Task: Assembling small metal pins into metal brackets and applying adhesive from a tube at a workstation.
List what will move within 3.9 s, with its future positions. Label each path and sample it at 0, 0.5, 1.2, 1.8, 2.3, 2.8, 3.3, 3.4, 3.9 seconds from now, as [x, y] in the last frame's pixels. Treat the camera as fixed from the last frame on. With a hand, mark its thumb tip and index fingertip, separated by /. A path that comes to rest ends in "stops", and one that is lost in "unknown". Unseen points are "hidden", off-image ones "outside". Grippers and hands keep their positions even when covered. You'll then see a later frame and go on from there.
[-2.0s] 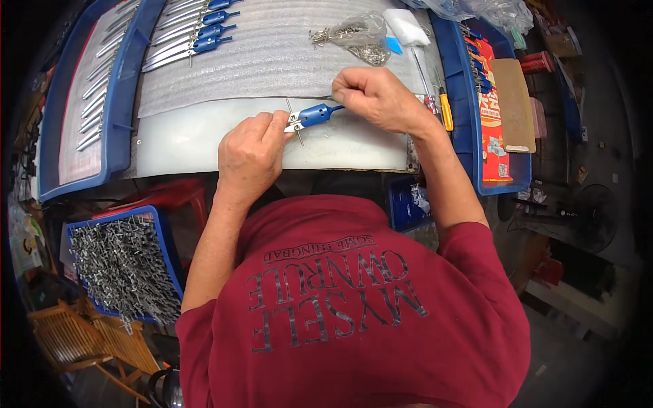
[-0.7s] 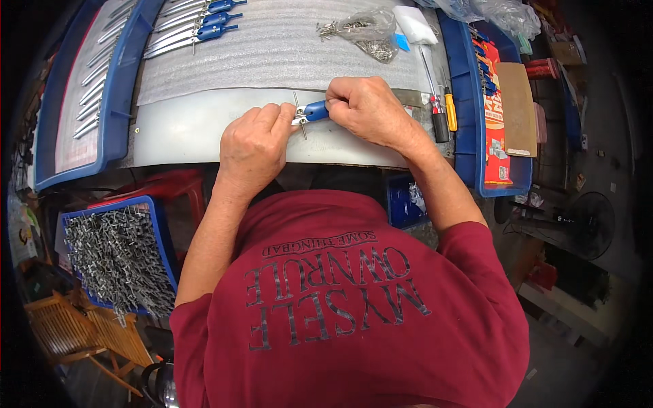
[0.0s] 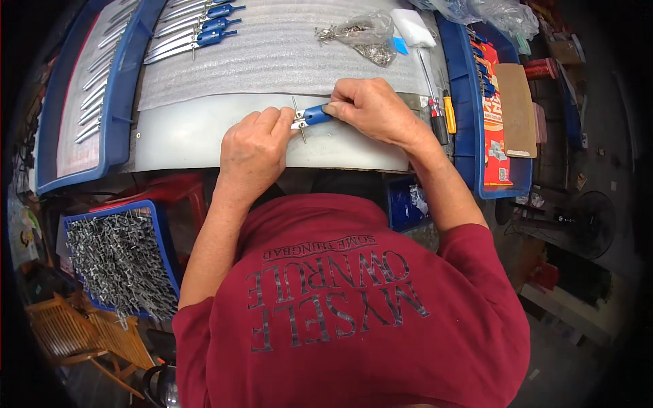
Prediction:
right hand: [333, 105]/[339, 103] [332, 44]/[335, 40] [337, 49]/[339, 50] [336, 111]/[338, 109] stops

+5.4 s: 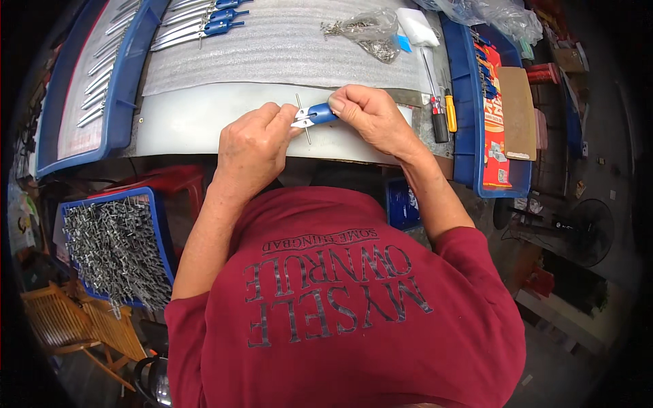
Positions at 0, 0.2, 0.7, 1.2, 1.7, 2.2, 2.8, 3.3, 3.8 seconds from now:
left hand: [291, 128]/[292, 112] [291, 130]/[296, 111] [299, 130]/[295, 111] [300, 134]/[299, 117] [302, 135]/[298, 116] [301, 140]/[299, 120] [300, 138]/[297, 119] [294, 134]/[290, 113] [279, 127]/[282, 105]
right hand: [331, 102]/[331, 110] [330, 105]/[329, 115] [335, 103]/[332, 116] [336, 108]/[333, 115] [337, 111]/[335, 111] [340, 110]/[338, 124] [344, 105]/[336, 120] [340, 103]/[331, 110] [348, 93]/[340, 89]

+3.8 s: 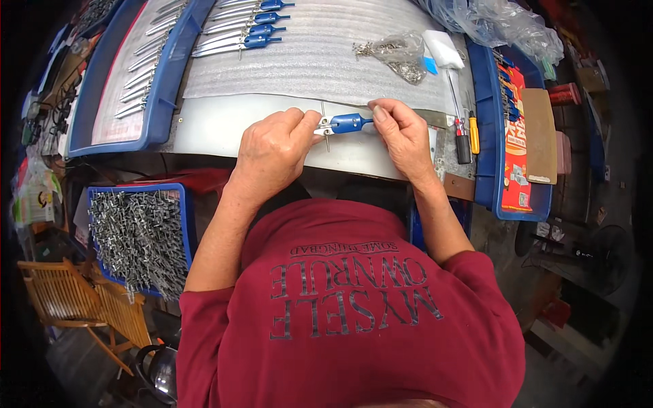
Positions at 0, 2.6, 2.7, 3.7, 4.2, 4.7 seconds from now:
metal drawing compass with blue cap: [324, 125] [235, 55] stops
left hand: [311, 139]/[315, 119] [147, 187]/[139, 186] [141, 197]/[135, 195] [150, 232]/[136, 222] [143, 238]/[135, 228] [135, 241]/[128, 233]
right hand: [376, 111]/[369, 107] [380, 119]/[375, 116] [382, 118]/[376, 115] [394, 111]/[387, 104] [383, 116]/[377, 110] [382, 117]/[377, 113]

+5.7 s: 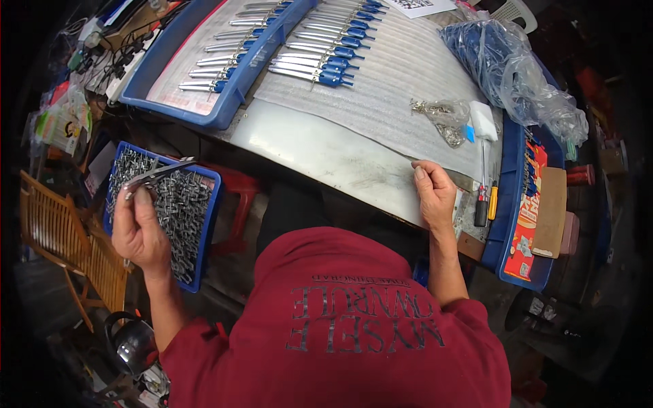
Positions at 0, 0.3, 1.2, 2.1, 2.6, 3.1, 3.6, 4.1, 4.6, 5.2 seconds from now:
bare metal drawing compass: [155, 173] [256, 133] [377, 138] [378, 163] [380, 172] stops
left hand: [140, 193]/[136, 178] [230, 140]/[229, 118] [361, 125]/[367, 122] [374, 151]/[385, 134] [382, 167]/[383, 147] [381, 167]/[383, 160] [383, 175]/[387, 170] [385, 165]/[388, 164] [384, 156]/[386, 162] [381, 153]/[384, 155]
right hand: [418, 171]/[416, 166] [416, 169]/[413, 165] [386, 171]/[380, 174] [387, 183]/[363, 186] [393, 172]/[388, 161] [392, 167]/[388, 161] [393, 162]/[389, 155] [397, 159]/[393, 153] unknown

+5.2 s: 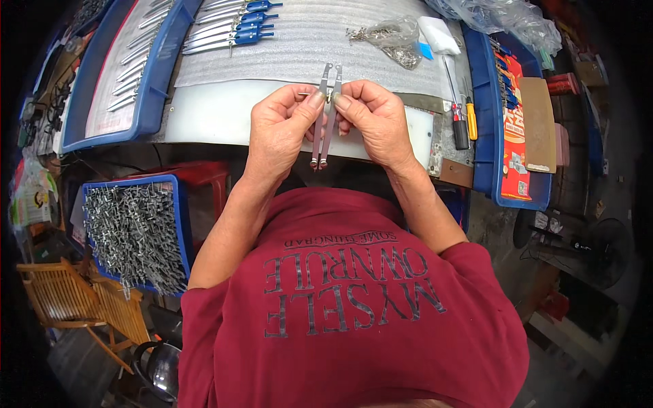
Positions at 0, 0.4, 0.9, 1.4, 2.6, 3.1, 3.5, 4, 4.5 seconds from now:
bare metal drawing compass: [326, 112] [326, 114] [327, 118] [327, 119] [331, 113] [332, 104] [330, 105] [329, 102] [328, 95]
right hand: [338, 98]/[333, 100] [337, 99]/[332, 101] [337, 103]/[331, 105] [337, 106]/[333, 107] [343, 98]/[336, 100] [344, 84]/[337, 87] [343, 85]/[336, 88] [343, 84]/[338, 87] [376, 75]/[355, 80]

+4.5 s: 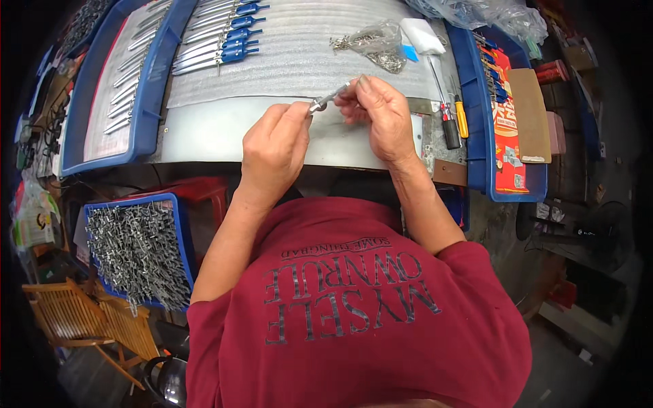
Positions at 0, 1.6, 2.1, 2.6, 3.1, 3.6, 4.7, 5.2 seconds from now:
bare metal drawing compass: [314, 107] [318, 123] [319, 124] [324, 123] [326, 108] [316, 106] stops
left hand: [303, 120]/[307, 102] [315, 135]/[311, 116] [316, 136]/[314, 115] [321, 136]/[320, 116] [320, 121]/[323, 103] [312, 118]/[312, 102] [311, 120]/[314, 100] [312, 114]/[314, 99]
right hand: [359, 83]/[340, 90] [369, 91]/[356, 112] [360, 102]/[351, 117] [351, 106]/[347, 116] [352, 96]/[351, 109] [461, 1]/[453, 5] [416, 5]/[421, 1] outside/[446, 2]

